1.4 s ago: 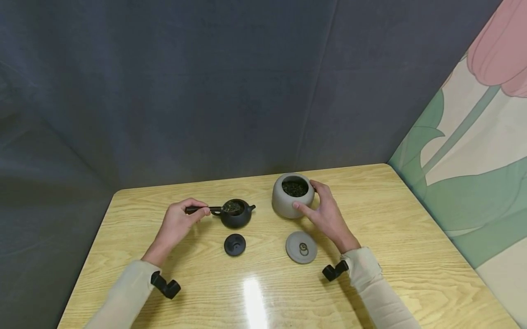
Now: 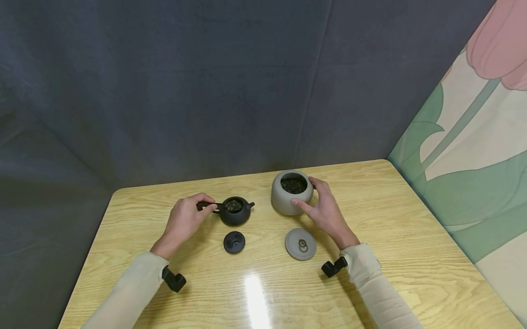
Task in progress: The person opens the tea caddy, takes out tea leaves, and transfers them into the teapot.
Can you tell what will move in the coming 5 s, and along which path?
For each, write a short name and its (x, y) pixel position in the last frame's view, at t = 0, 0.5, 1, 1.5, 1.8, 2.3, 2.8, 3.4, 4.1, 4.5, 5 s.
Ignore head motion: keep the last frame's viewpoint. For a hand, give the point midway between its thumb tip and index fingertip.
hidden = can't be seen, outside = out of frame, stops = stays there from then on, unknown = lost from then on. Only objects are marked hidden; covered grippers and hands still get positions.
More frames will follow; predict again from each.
dark tea scoop: (219, 206) (222, 205) (225, 205) (225, 205) (223, 203) (214, 204) (201, 204) (185, 215) (174, 229) (170, 233) (166, 234)
left hand: (221, 205) (224, 205) (226, 207) (225, 208) (225, 207) (218, 203) (207, 204) (190, 216) (180, 230) (175, 234) (173, 238)

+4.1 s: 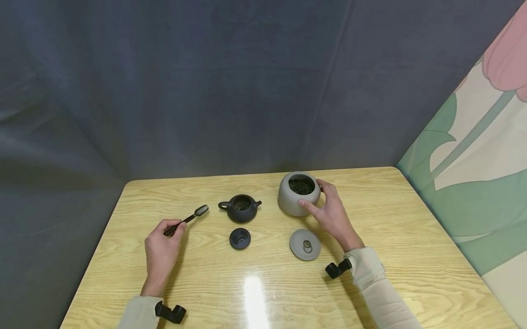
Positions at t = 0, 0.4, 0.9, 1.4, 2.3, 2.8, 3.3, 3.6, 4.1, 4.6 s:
dark tea scoop: (188, 219) (183, 223) (180, 224) (184, 225) (185, 227) (176, 224) stops
left hand: (189, 223) (184, 227) (181, 231) (183, 235) (186, 237) (184, 230) (189, 223) (195, 220) (207, 222) (221, 223)
right hand: (314, 190) (315, 190) (315, 190) (315, 190) (315, 190) (315, 190) (316, 190) (316, 189) (307, 188) (292, 189)

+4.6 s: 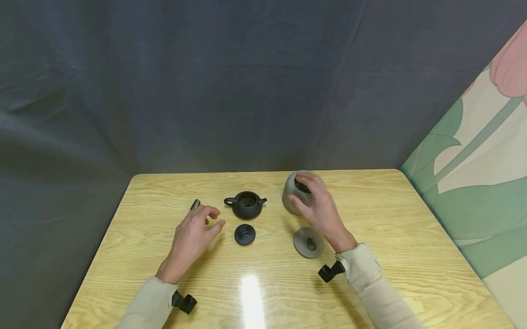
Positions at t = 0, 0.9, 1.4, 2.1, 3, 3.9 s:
small black teapot lid: (245, 235) (245, 235) (245, 234) (245, 232) (239, 210) (244, 198)
left hand: (228, 219) (252, 233) (253, 233) (250, 232) (244, 211) (249, 197)
right hand: (299, 187) (271, 198) (265, 202) stops

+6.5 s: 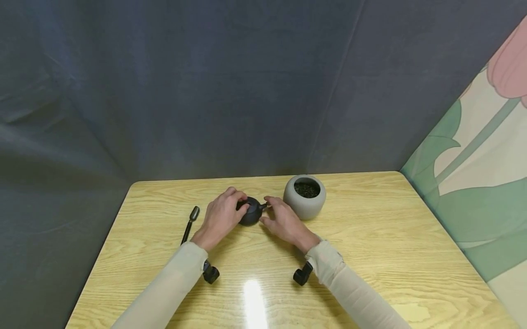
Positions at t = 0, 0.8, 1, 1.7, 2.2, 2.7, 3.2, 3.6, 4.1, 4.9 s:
left hand: (254, 203) (257, 215) (260, 218) (278, 231) (289, 238) (308, 246) (318, 250) stops
right hand: (269, 207) (282, 216) (288, 217) (317, 216) (330, 208) (326, 198) (320, 194) stops

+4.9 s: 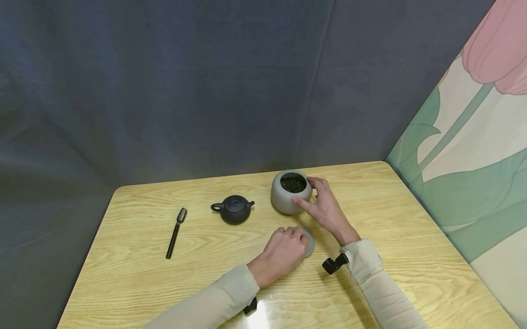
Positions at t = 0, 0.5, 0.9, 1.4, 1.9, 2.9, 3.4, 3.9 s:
gray tea caddy lid with ring pull: (306, 242) (303, 244) (303, 245) (304, 244) (302, 243) (289, 218) (285, 198) (287, 185)
left hand: (309, 241) (308, 244) (310, 247) (313, 242) (306, 236) (291, 211) (288, 191) (291, 177)

